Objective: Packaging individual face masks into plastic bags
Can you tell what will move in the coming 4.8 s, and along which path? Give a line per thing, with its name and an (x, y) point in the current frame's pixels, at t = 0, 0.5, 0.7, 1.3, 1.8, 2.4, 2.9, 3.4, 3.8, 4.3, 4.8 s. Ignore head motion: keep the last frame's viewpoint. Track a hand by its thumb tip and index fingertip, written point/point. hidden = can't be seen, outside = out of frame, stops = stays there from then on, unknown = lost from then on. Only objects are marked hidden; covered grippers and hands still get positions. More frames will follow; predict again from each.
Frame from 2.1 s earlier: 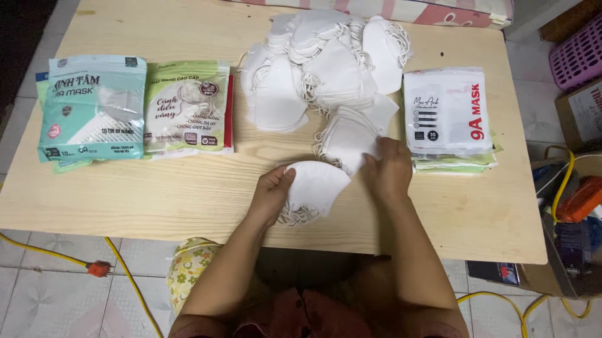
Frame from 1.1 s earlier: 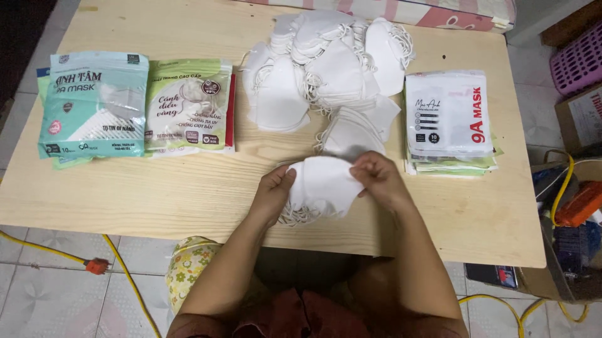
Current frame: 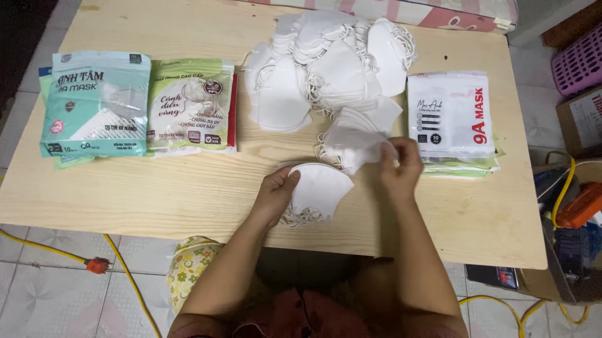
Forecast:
white face mask: (357, 147) (321, 189) (321, 188) hidden hidden hidden hidden hidden hidden hidden hidden
white face mask: hidden (355, 140) (355, 140) (349, 147) (322, 184) (318, 187) hidden hidden hidden hidden hidden
white face mask: hidden hidden hidden hidden (353, 140) (353, 140) (353, 140) (355, 144) (327, 182) hidden hidden
left hand: (299, 172)/(308, 168) (291, 169)/(304, 168) (300, 172)/(309, 168) (298, 172)/(307, 166) (291, 170)/(305, 167) (294, 172)/(303, 172) (302, 177)/(300, 157) (301, 179)/(307, 160) (298, 170)/(305, 166) (303, 174)/(306, 171) (299, 171)/(306, 162)
right hand: (389, 144)/(394, 142) (339, 177)/(341, 173) (340, 171)/(342, 165) (375, 149)/(379, 146) (340, 175)/(343, 170) (336, 176)/(340, 170) (370, 163)/(384, 154) (387, 147)/(390, 146) (352, 169)/(353, 162) (368, 155)/(379, 145) (383, 144)/(386, 143)

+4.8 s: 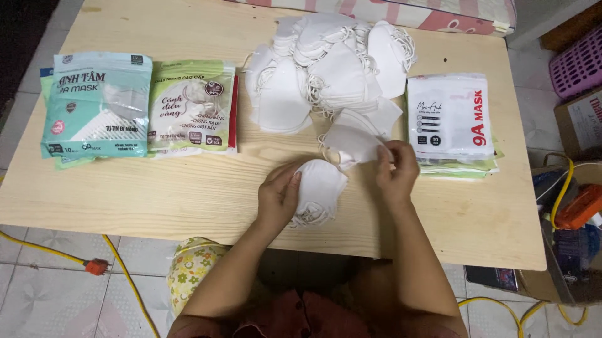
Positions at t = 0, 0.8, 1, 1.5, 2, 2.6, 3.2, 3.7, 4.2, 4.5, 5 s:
stack of white face masks: (317, 192) (310, 197) (311, 197) (306, 196) (313, 191) (315, 192) (320, 191) (273, 173) (278, 175) (307, 185) (333, 193)
second stack of white face masks: hidden hidden hidden hidden hidden hidden hidden (310, 192) (312, 195) (360, 143) (357, 145)
white face mask: (353, 143) (320, 182) (319, 183) (328, 179) (316, 184) (319, 187) hidden hidden hidden hidden hidden
left hand: (299, 172)/(306, 163) (289, 167)/(301, 167) (290, 167)/(302, 169) (286, 168)/(298, 166) (288, 166)/(300, 167) (292, 166)/(298, 169) (297, 173)/(303, 161) (261, 155)/(266, 150) (264, 158)/(264, 144) (286, 164)/(285, 153) (317, 175)/(322, 165)
right hand: (383, 146)/(385, 145) (345, 168)/(348, 165) (342, 170)/(346, 167) (360, 166)/(363, 160) (338, 169)/(342, 164) (347, 167)/(349, 163) (367, 155)/(370, 152) (326, 180)/(335, 160) (314, 192)/(320, 161) (368, 152)/(388, 127) (369, 151)/(376, 137)

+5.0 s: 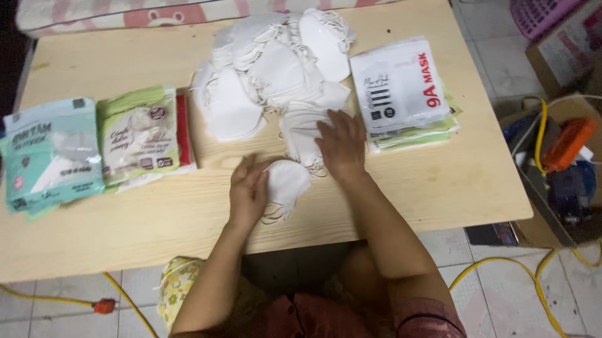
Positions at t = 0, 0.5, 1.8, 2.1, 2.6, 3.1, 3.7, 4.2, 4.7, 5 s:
stack of white face masks: (285, 186) (263, 183) (224, 162) (239, 170) (254, 185) (266, 199) (271, 199) (277, 188) (264, 180) (265, 191)
second stack of white face masks: (305, 134) (287, 134) stops
white face mask: hidden (294, 176) (265, 206) (269, 211) (278, 216) (281, 200) (274, 197) hidden hidden hidden
white face mask: hidden hidden hidden hidden hidden hidden hidden (310, 144) (306, 140) (280, 180)
left hand: (265, 172)/(268, 162) (254, 167)/(257, 160) (197, 164)/(193, 153) (220, 167)/(214, 155) (244, 176)/(243, 166) (254, 182)/(258, 174) (255, 180)/(265, 179) (259, 179)/(266, 173) (245, 172)/(252, 166) (247, 172)/(258, 168)
right hand: (316, 137)/(318, 122) (300, 159)/(303, 150) (267, 191)/(267, 176) (270, 194)/(270, 185) (283, 206)/(276, 187) (281, 182)/(284, 170) (276, 179)/(273, 170) (323, 140)/(328, 119) (328, 135)/(334, 130) (295, 167)/(298, 162)

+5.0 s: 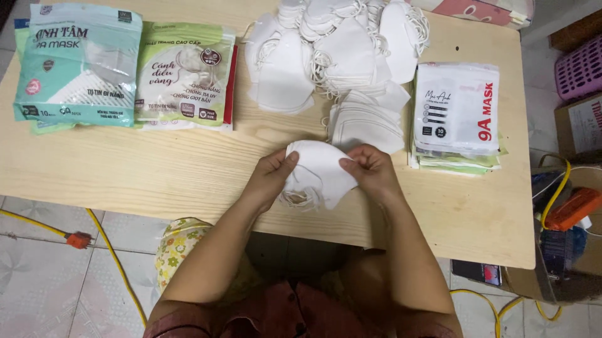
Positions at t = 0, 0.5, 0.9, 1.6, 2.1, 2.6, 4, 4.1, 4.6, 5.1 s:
stack of white face masks: (309, 178) (314, 173) (313, 171) (298, 170) (312, 174) (314, 171) (314, 177) (316, 175) (314, 174) (300, 173)
white face mask: hidden (362, 142) (363, 142) (333, 163) (318, 169) hidden hidden hidden hidden hidden
white face mask: hidden hidden hidden hidden hidden (355, 138) (323, 174) (323, 173) hidden hidden
white face mask: hidden hidden hidden hidden hidden hidden hidden hidden (351, 139) (340, 168)
right hand: (343, 162)/(347, 158) (381, 148)/(395, 134) (389, 143)/(400, 132) (361, 156)/(369, 145) (339, 161)/(344, 154) (374, 144)/(387, 128) (341, 160)/(345, 157) (354, 146)/(358, 143) (366, 142)/(376, 136) (355, 164)/(362, 158)

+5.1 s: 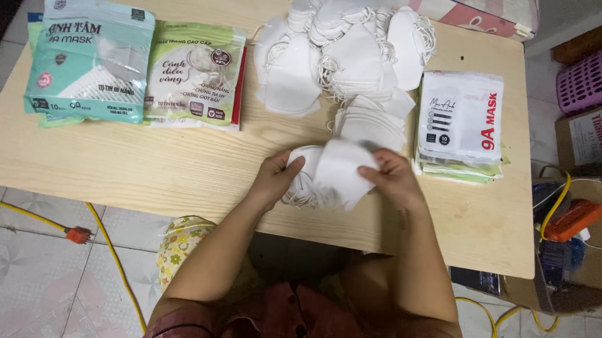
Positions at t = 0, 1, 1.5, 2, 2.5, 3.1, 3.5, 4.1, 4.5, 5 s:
stack of white face masks: (305, 176) (321, 183) (315, 179) (309, 183) (301, 178) (310, 181) (314, 172) (313, 182) (318, 169) (324, 164)
white face mask: hidden (360, 141) (361, 132) (320, 172) hidden hidden hidden hidden hidden hidden
left hand: (303, 158)/(308, 156) (306, 166)/(313, 152) (300, 158)/(305, 145) (291, 149)/(298, 145) (283, 160)/(283, 138) (266, 146)/(291, 147) (275, 142)/(293, 145) (275, 134)/(289, 141) (305, 161)/(306, 151) (309, 155)/(302, 135)
right hand: (360, 168)/(367, 163) (374, 151)/(390, 134) (390, 145)/(398, 142) (336, 171)/(346, 155) (324, 202)/(314, 160) (317, 193)/(321, 168) (314, 187)/(320, 171) (323, 175)/(323, 161) (361, 160)/(348, 148) (339, 169)/(347, 159)

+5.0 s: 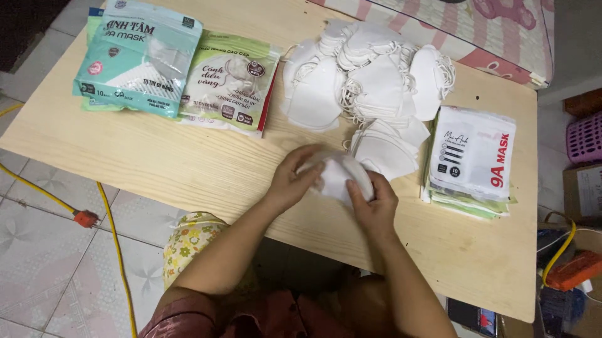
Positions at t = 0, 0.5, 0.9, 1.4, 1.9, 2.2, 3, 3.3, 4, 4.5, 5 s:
stack of white face masks: (339, 177) (311, 202) (310, 202) (314, 204) stops
left hand: (326, 165)/(321, 146) (299, 150)/(319, 170) (308, 148)/(315, 176) stops
right hand: (352, 184)/(360, 175) (309, 222)/(316, 201) (324, 213)/(325, 199) (318, 215)/(320, 196) (327, 209)/(321, 197) (321, 215)/(324, 193) (326, 212)/(328, 189) (327, 211)/(323, 192) (324, 214)/(324, 192) (333, 208)/(330, 188) (316, 216)/(322, 193)

